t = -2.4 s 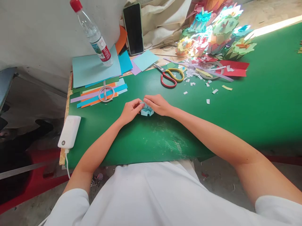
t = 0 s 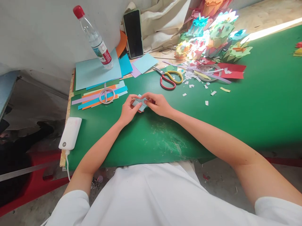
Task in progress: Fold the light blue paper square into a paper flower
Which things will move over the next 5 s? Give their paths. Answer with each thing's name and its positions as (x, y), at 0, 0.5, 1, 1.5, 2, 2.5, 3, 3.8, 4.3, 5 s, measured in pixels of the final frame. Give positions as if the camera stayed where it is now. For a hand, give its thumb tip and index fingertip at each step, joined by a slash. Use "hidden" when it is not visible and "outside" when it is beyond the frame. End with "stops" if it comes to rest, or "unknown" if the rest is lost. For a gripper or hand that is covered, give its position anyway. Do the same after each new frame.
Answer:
folded light blue paper: (141, 104) (143, 106) (143, 106) (143, 108) (145, 109) stops
left hand: (144, 103)/(139, 99) (145, 107)/(141, 100) (143, 105)/(141, 103) (143, 105)/(143, 104) (144, 107)/(144, 105) (143, 107)/(144, 107) (144, 109)/(145, 109) (144, 110)/(143, 111) (143, 110)/(140, 111) (143, 109)/(137, 111)
right hand: (145, 101)/(141, 100) (146, 106)/(141, 102) (146, 106)/(142, 104) (147, 107)/(144, 105) (148, 107)/(146, 108) (147, 109)/(148, 111) (145, 106)/(149, 109) (144, 107)/(149, 104) (145, 106)/(150, 110) (145, 107)/(149, 110)

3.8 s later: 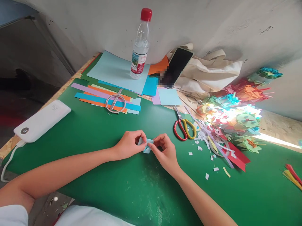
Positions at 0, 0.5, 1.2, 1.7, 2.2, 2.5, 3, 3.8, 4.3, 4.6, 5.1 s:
left hand: (146, 144)/(143, 144) (145, 144)/(141, 143) (144, 142)/(138, 140) (150, 149)/(144, 140) (148, 143)/(146, 134) (145, 141)/(147, 140) (146, 141)/(147, 138) (147, 143)/(147, 141) (147, 142)/(145, 144) (145, 143)/(144, 143) (144, 144)/(144, 145)
right hand: (149, 142)/(154, 142) (149, 143)/(152, 148) (150, 143)/(150, 148) (151, 142)/(154, 149) (151, 144)/(156, 151) (151, 145)/(154, 144) (151, 144)/(152, 140) (152, 145)/(151, 150) (152, 147)/(152, 153) (152, 147)/(152, 153) (151, 143)/(152, 145)

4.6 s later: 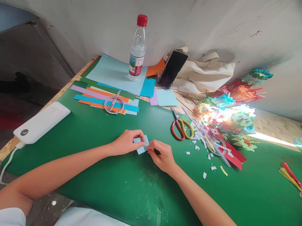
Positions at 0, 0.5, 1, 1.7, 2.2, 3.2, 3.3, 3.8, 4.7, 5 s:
folded light blue paper: (142, 144) (143, 145) (143, 145) (143, 141) (144, 149) (143, 152) (143, 152) (141, 152) (143, 153) (143, 154)
left hand: (143, 143)/(143, 143) (143, 144)/(142, 145) (141, 143)/(142, 145) (143, 139)/(143, 141) (145, 146)/(146, 144) (145, 147)/(145, 148) (145, 147)/(144, 148) (145, 146)/(144, 147) (145, 147)/(134, 149) (146, 148)/(135, 150)
right hand: (150, 147)/(150, 152) (149, 143)/(150, 145) (148, 143)/(151, 149) (149, 143)/(151, 143) (150, 143)/(150, 143) (148, 144)/(150, 150) (148, 144)/(150, 150) (147, 145)/(148, 149) (148, 145)/(149, 150) (147, 145)/(149, 152)

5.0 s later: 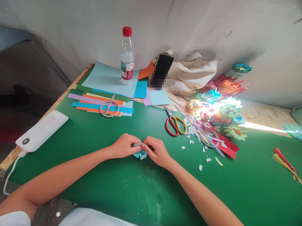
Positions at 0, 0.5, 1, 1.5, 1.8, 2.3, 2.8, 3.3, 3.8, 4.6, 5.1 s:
folded light blue paper: (140, 152) (140, 150) (140, 149) (140, 150) (141, 149) (143, 144) (141, 143) (139, 137) (140, 133) stops
left hand: (142, 146)/(132, 149) (141, 147)/(135, 150) (140, 146)/(136, 150) (142, 149)/(138, 150) (141, 147)/(139, 148) (142, 142)/(141, 134) (140, 136)/(143, 134) (143, 132)/(143, 130) (143, 129)/(143, 128) (142, 132)/(144, 129) (142, 133)/(144, 130)
right hand: (143, 143)/(146, 150) (143, 142)/(146, 149) (143, 142)/(147, 149) (143, 142)/(146, 149) (144, 142)/(146, 148) (147, 139)/(149, 146) (147, 142)/(142, 138) (145, 136)/(143, 136) (144, 135)/(143, 134) (144, 133)/(145, 134) (144, 132)/(147, 133)

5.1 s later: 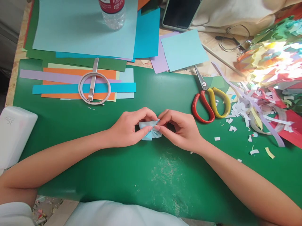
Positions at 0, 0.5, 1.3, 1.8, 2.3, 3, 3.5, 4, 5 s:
left hand: (152, 127)/(155, 122) (152, 129)/(154, 122) (151, 131)/(152, 124) (153, 130)/(151, 124) (154, 130)/(151, 122) (150, 130)/(153, 125) (149, 131)/(153, 128) (149, 132)/(153, 127) (149, 128)/(151, 121)
right hand: (156, 126)/(161, 128) (155, 128)/(161, 125) (154, 128)/(161, 135) (155, 127)/(160, 126) (154, 128)/(159, 127) (154, 130)/(160, 131) (156, 129)/(170, 132) (155, 129)/(162, 128) (156, 128)/(159, 127)

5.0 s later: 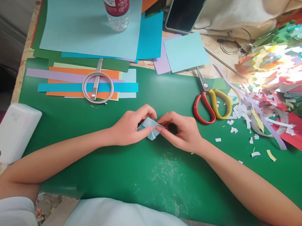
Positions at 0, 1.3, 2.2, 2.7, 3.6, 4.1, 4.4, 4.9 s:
left hand: (151, 128)/(153, 121) (150, 124)/(155, 130) (153, 127)/(156, 124) (152, 129)/(155, 124) (154, 129)/(156, 126) (149, 130)/(153, 127) stops
right hand: (157, 127)/(160, 127) (157, 130)/(160, 131) (158, 125)/(162, 127) (160, 127)/(161, 132) (162, 131)/(167, 140) (163, 132)/(163, 139) (154, 131)/(162, 130) (156, 127)/(161, 134)

